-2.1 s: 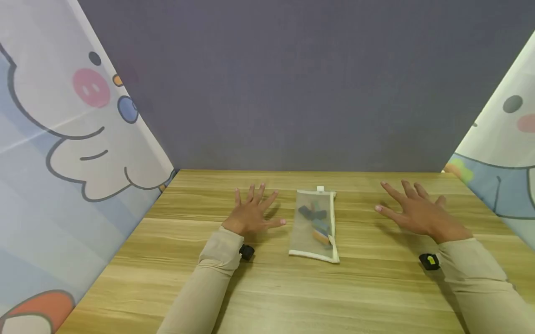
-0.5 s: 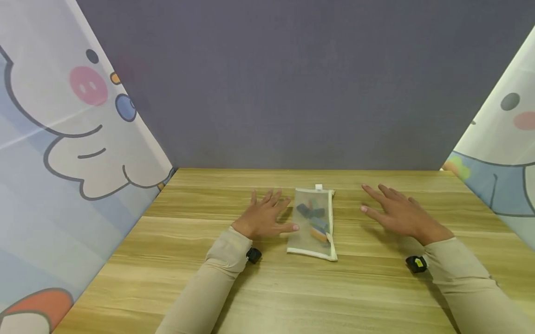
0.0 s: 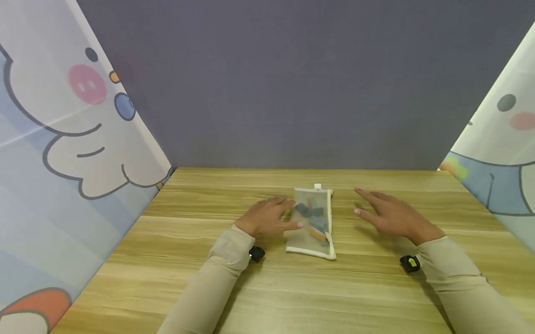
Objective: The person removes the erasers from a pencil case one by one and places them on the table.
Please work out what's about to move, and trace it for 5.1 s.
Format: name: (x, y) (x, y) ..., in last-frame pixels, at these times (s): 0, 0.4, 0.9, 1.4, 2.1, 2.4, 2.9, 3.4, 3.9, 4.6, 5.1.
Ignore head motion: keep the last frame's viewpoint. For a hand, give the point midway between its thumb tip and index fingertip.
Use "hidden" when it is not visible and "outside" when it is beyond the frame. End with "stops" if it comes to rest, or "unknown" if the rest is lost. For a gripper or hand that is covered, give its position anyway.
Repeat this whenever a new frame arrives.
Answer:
left hand: (299, 216) (306, 219) (311, 220) (315, 220) (320, 223) (321, 225) (322, 226) (326, 227) unknown
right hand: (360, 201) (353, 205) (345, 208) (342, 203) (336, 195) (335, 196) (337, 199) (340, 202) (338, 200) (338, 203) (339, 206)

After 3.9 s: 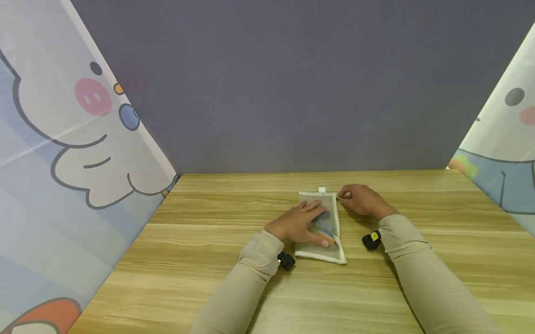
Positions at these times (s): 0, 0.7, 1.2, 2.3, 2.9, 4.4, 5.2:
right hand: (342, 202) (342, 205) (343, 208) (343, 215) (346, 220) (350, 238) (355, 252)

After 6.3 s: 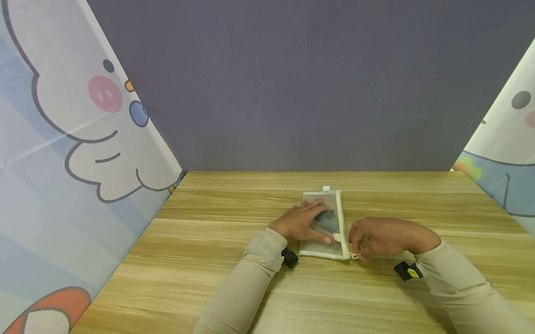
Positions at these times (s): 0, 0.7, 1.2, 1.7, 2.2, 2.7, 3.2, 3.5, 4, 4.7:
left hand: (333, 226) (336, 220) (342, 224) (349, 225) (354, 230) (356, 234) (353, 231) (352, 230) (339, 226) (336, 216)
right hand: (362, 263) (362, 258) (354, 239) (355, 231) (349, 228) stops

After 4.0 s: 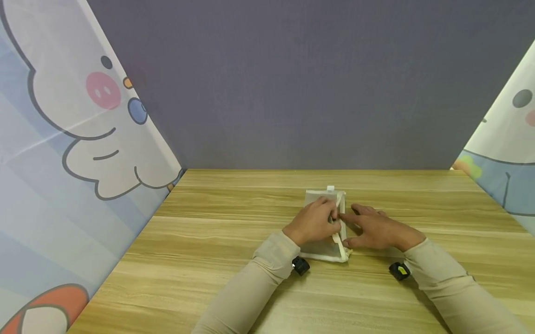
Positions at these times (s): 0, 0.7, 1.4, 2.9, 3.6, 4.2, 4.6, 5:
left hand: (338, 225) (335, 214) (327, 209) (330, 216) (326, 223) stops

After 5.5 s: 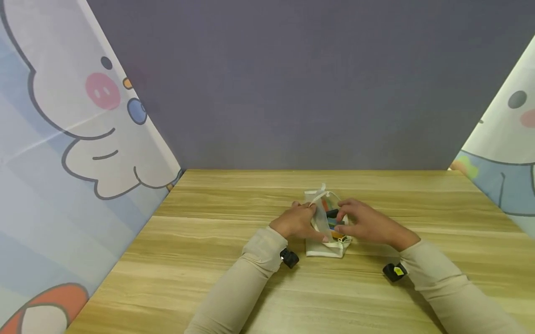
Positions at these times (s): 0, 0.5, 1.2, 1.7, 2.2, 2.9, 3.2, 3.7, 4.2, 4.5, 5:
orange and blue eraser: (337, 234) (336, 233) (336, 232) (338, 232) (341, 228) (342, 221) (345, 216) (352, 208) (364, 202) (369, 201) (377, 201)
right hand: (339, 231) (339, 236) (344, 237) (346, 235) (350, 231) (349, 224) (352, 220) (359, 212) (371, 204) (376, 203) (384, 201)

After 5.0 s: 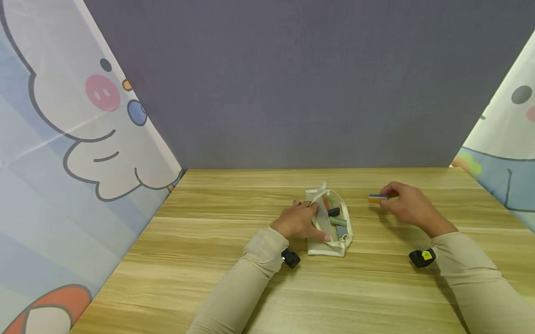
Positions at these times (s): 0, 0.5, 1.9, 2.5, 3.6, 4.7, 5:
orange and blue eraser: (378, 199) (384, 200) (389, 203) (390, 203) (390, 213) hidden hidden
right hand: (385, 199) (390, 200) (396, 203) (398, 203) (395, 208) (378, 209) (373, 209)

